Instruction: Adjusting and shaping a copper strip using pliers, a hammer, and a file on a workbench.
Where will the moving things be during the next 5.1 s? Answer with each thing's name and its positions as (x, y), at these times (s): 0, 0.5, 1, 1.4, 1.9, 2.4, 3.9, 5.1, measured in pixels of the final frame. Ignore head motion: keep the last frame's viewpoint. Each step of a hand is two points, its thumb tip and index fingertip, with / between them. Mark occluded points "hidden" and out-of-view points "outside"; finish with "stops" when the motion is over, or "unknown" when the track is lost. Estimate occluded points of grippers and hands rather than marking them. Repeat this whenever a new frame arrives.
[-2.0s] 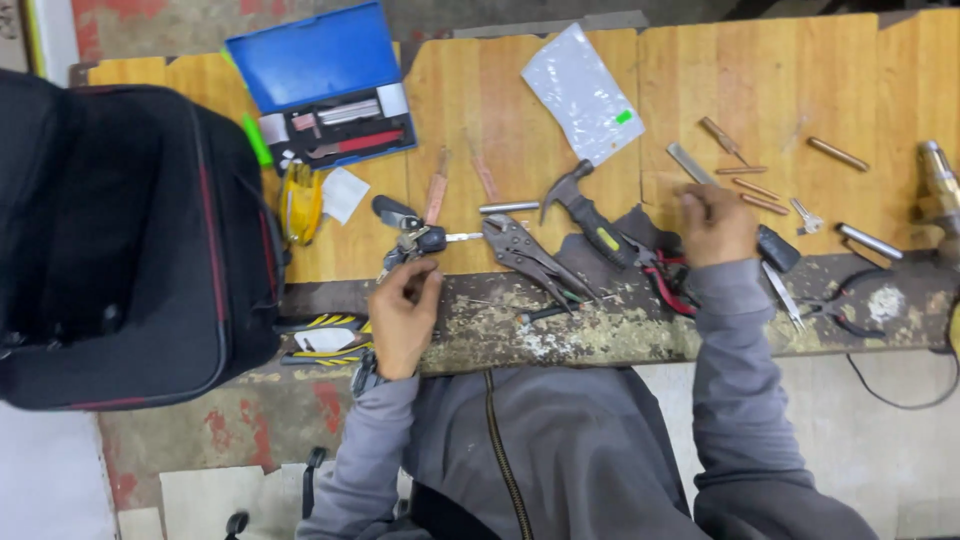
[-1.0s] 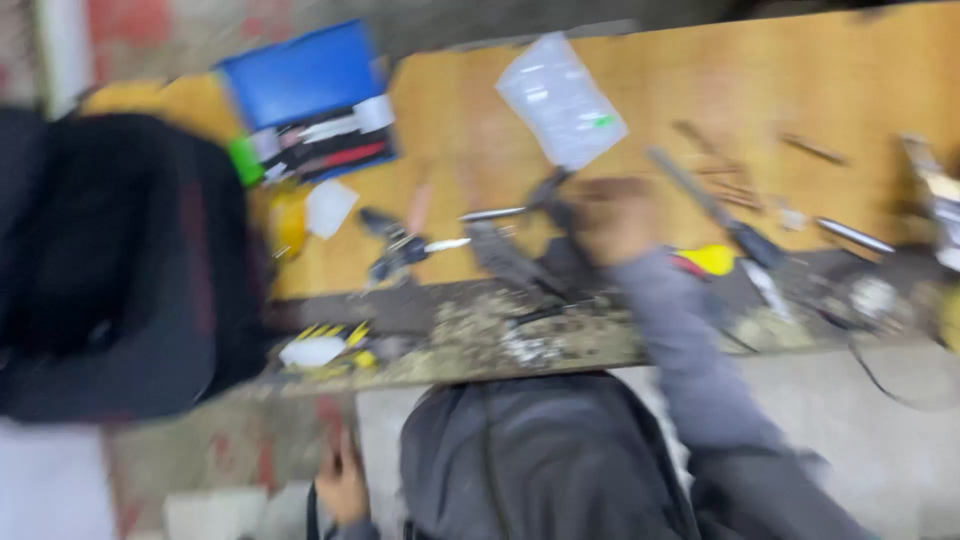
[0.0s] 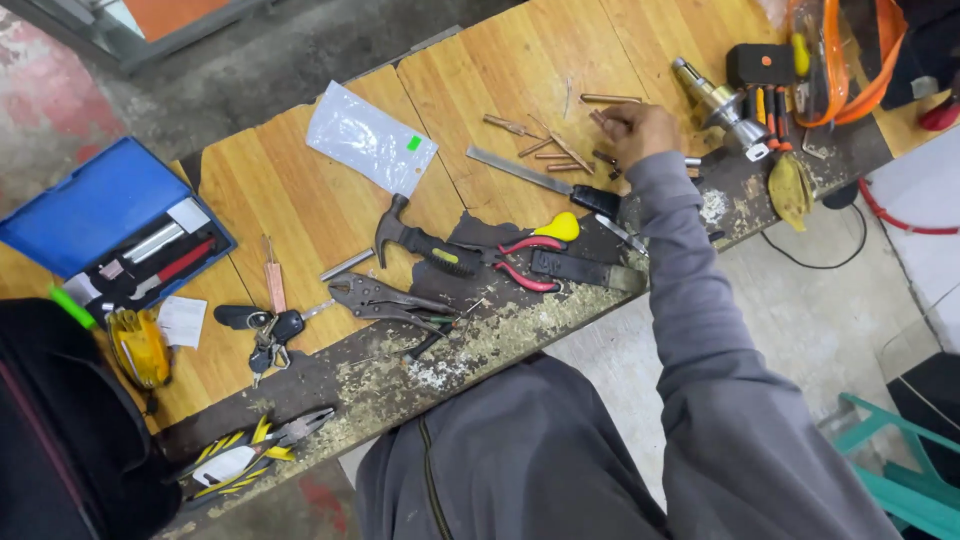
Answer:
grey locking pliers: (382, 301) (382, 301) (382, 301) (382, 301) (382, 301) (382, 301) (391, 336) (364, 392)
copper-handled pick: (606, 123) (592, 137) (576, 152) stops
thin metal strip: hidden hidden hidden hidden (343, 371) (267, 395) hidden (304, 385)
left hand: (351, 465)/(360, 457) (327, 492)/(325, 503) (356, 387)/(351, 372) (366, 381)/(363, 371) (333, 390)/(334, 387) (269, 409)/(273, 392) (351, 419)/(369, 419) (259, 379)/(272, 367)
right hand: (606, 126)/(602, 117) (577, 152)/(581, 148) (403, 337)/(405, 325) (523, 180)/(527, 173) (549, 163)/(545, 150) (504, 196)/(502, 184) (397, 363)/(402, 343) (371, 457)/(351, 429)

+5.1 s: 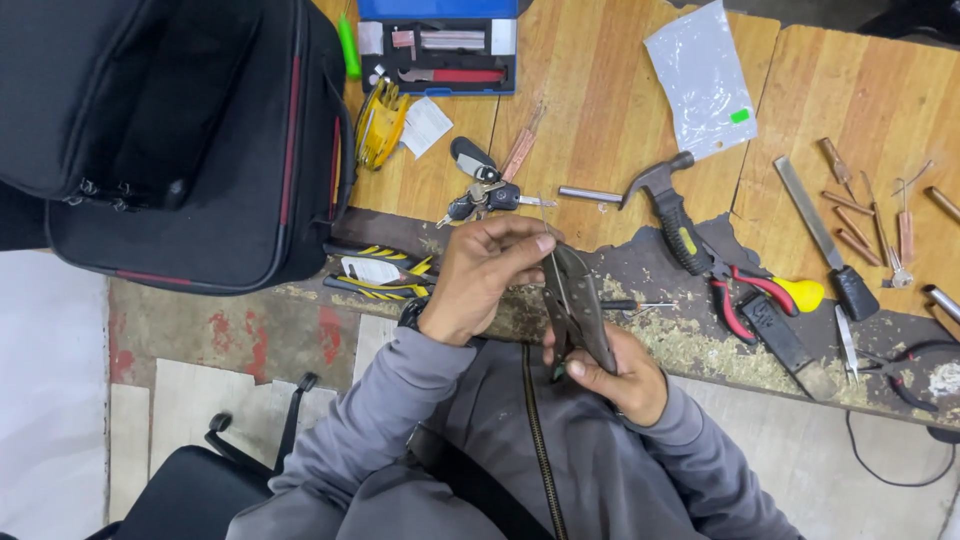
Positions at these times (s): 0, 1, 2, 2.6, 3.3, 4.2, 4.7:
grey locking pliers: (574, 305) (563, 306) (555, 304) (559, 269) (560, 268) (348, 248) (351, 282)
yellow and black combination pliers: (390, 272) (390, 272) (390, 272) (390, 272) (390, 272) (390, 272) (425, 295)
white product tag: (370, 270) (370, 270) (370, 270) (370, 270) (370, 270) (370, 270) (384, 290)
thin metal strip: (558, 267) (543, 265) (545, 273) (554, 245) (553, 241) hidden hidden
left hand: (552, 239)/(552, 233) (530, 233)/(536, 227) (537, 241)/(543, 231) (588, 269)/(567, 251) (588, 272)/(567, 240) (328, 244)/(381, 225) (339, 290)/(374, 267)
right hand: (564, 365)/(548, 326) (559, 360)/(542, 338) (532, 337)/(524, 338) (533, 326)/(539, 312) (541, 313)/(548, 327) (552, 309)/(555, 283) (480, 311)/(479, 282)

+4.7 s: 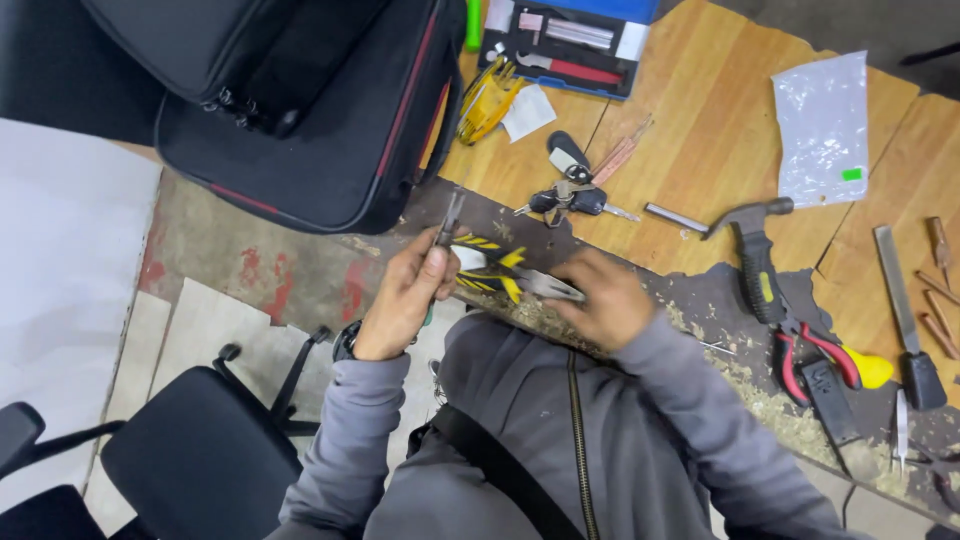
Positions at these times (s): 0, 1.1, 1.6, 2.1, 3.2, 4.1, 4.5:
grey locking pliers: (444, 243) (534, 247) (559, 273) (575, 279) (587, 275) (601, 264) (620, 241)
yellow and black combination pliers: (502, 273) (619, 262) (689, 254) (705, 266) (694, 272) (698, 267) (732, 239)
white product tag: (470, 258) (566, 275) hidden hidden hidden hidden hidden
thin metal strip: hidden hidden (585, 248) (602, 248) (619, 241) (634, 227) (658, 194)
left hand: (436, 247)/(466, 234) (537, 262)/(547, 254) (569, 287)/(573, 259) (565, 272)/(585, 268) (575, 270)/(593, 275) (593, 264)/(602, 266) (620, 237)/(624, 241)
right hand: (547, 302)/(554, 273) (570, 316)/(580, 318) (631, 335)/(630, 290) (656, 332)/(651, 300) (657, 330)/(665, 265) (654, 323)/(662, 278) (714, 281)/(712, 240)

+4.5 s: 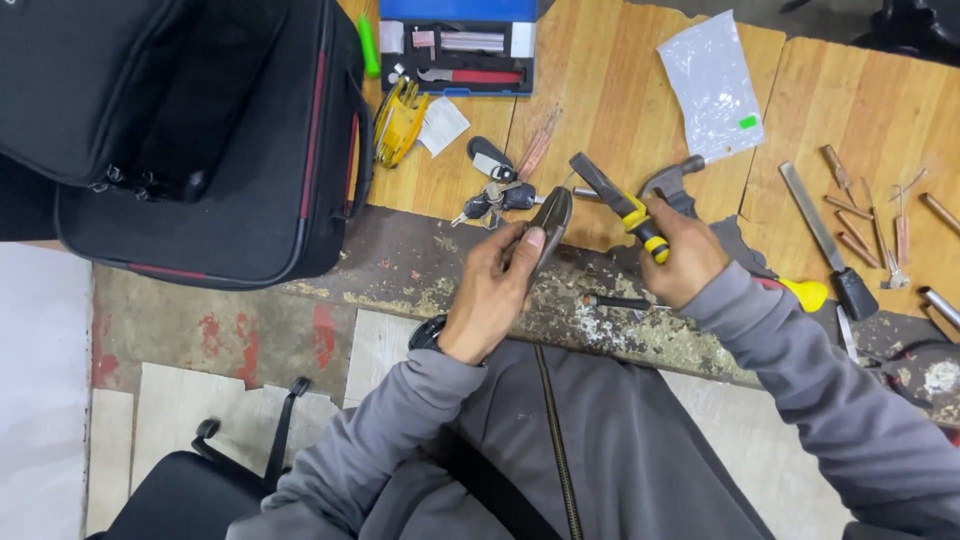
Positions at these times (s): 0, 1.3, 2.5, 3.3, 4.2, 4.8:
grey locking pliers: (543, 233) (498, 262) (493, 253) (505, 285) (544, 290) (509, 293)
yellow and black combination pliers: (627, 212) (630, 253) (642, 314) (638, 362) (608, 344) (599, 317)
thin metal strip: (566, 181) (533, 190) (545, 239) (557, 288) (568, 258) (532, 243)
left hand: (539, 230)/(548, 232) (488, 237)/(528, 250) (495, 266)/(483, 208) (521, 303)/(505, 260) (551, 289)/(546, 283) (513, 266)/(530, 270)
right hand: (646, 249)/(635, 211) (633, 327)/(605, 300) (698, 394)/(663, 360) (666, 411)/(622, 405) (617, 393)/(590, 380) (611, 390)/(618, 374)

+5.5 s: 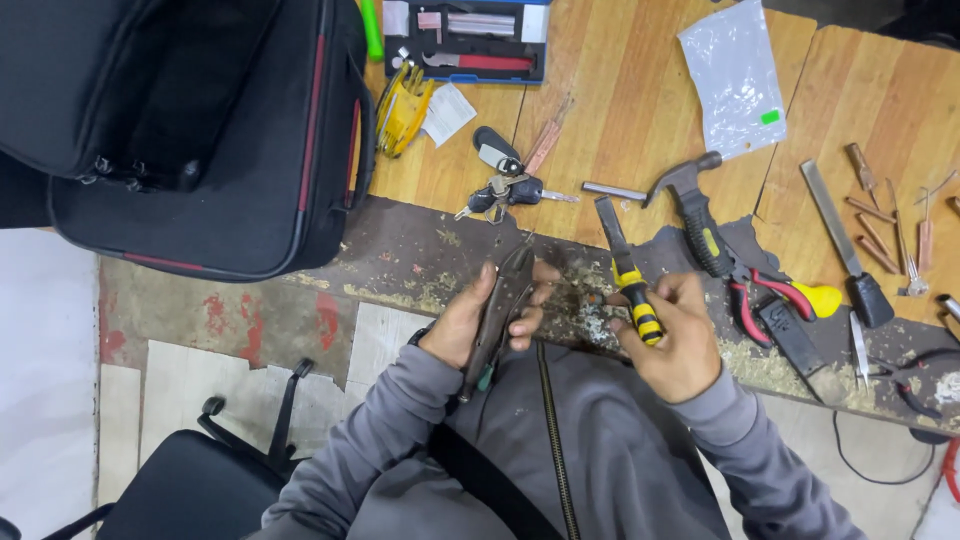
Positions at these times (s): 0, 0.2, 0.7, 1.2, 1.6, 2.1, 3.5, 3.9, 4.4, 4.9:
grey locking pliers: (502, 307) (518, 301) (638, 192) (566, 194) (480, 208) (507, 258) (514, 271) stops
yellow and black combination pliers: (627, 276) (626, 289) (698, 298) (669, 247) (604, 227) (572, 255) (559, 253) stops
claw hammer: (699, 220) (699, 220) (699, 220) (699, 220) (699, 220) (699, 220) (627, 251) (586, 262) (666, 234) (583, 251)
thin metal strip: (528, 240) (547, 247) hidden hidden hidden hidden hidden hidden hidden hidden
left hand: (492, 263)/(554, 270) (513, 270)/(553, 274) (646, 201)/(622, 199) (589, 189)/(577, 205) (573, 253)/(573, 246) (526, 276)/(510, 256) (518, 288)/(498, 284) (521, 290)/(501, 286) (520, 285)/(498, 280) (516, 283)/(496, 279)
right hand: (617, 324)/(617, 298) (603, 349)/(603, 312) (664, 340)/(690, 314) (655, 299)/(680, 283) (595, 287)/(615, 276) (586, 293)/(593, 265) (623, 296)/(633, 255) (618, 293)/(634, 255) (648, 269)/(646, 221) (601, 283)/(600, 244)

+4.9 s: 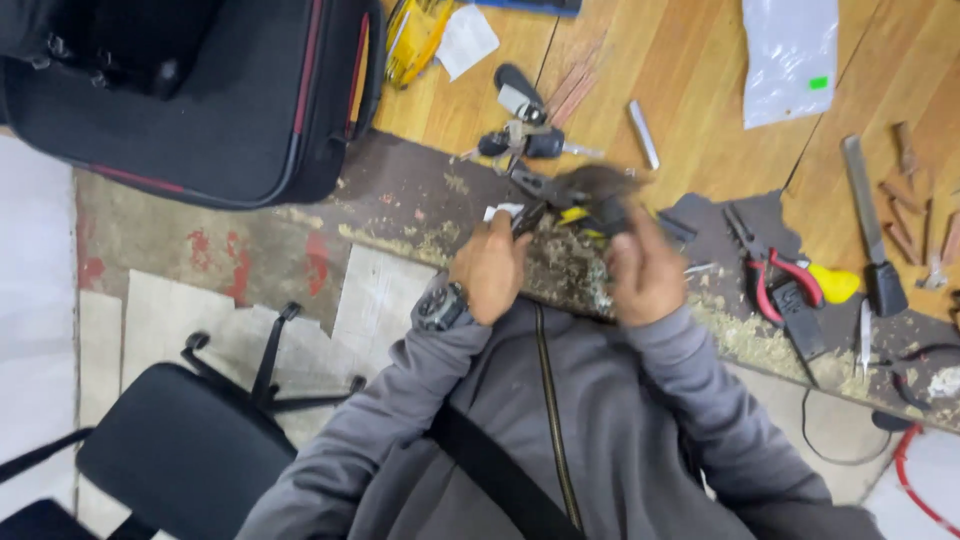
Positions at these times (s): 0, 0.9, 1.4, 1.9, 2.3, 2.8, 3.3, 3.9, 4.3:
grey locking pliers: (528, 220) (528, 248) (525, 249) (523, 251) (522, 252) (527, 225) (526, 216) (543, 223) (544, 221)
claw hammer: (606, 206) (614, 208) (585, 216) (647, 245) (593, 216) (623, 210) (611, 193) (606, 212) (653, 232)
left hand: (527, 235)/(505, 230) (529, 230)/(533, 250) (533, 229)/(537, 250) (531, 231)/(534, 251) (529, 232)/(532, 251) (528, 234)/(508, 236) (531, 235)/(507, 233) (521, 238)/(515, 242) (518, 240)/(516, 243)
right hand: (621, 242)/(624, 200) (626, 245)/(631, 205) (603, 252)/(609, 219) (615, 260)/(625, 216) (601, 247)/(608, 210) (627, 248)/(637, 202) (615, 249)/(626, 209) (619, 248)/(627, 205) (636, 269)/(652, 242)

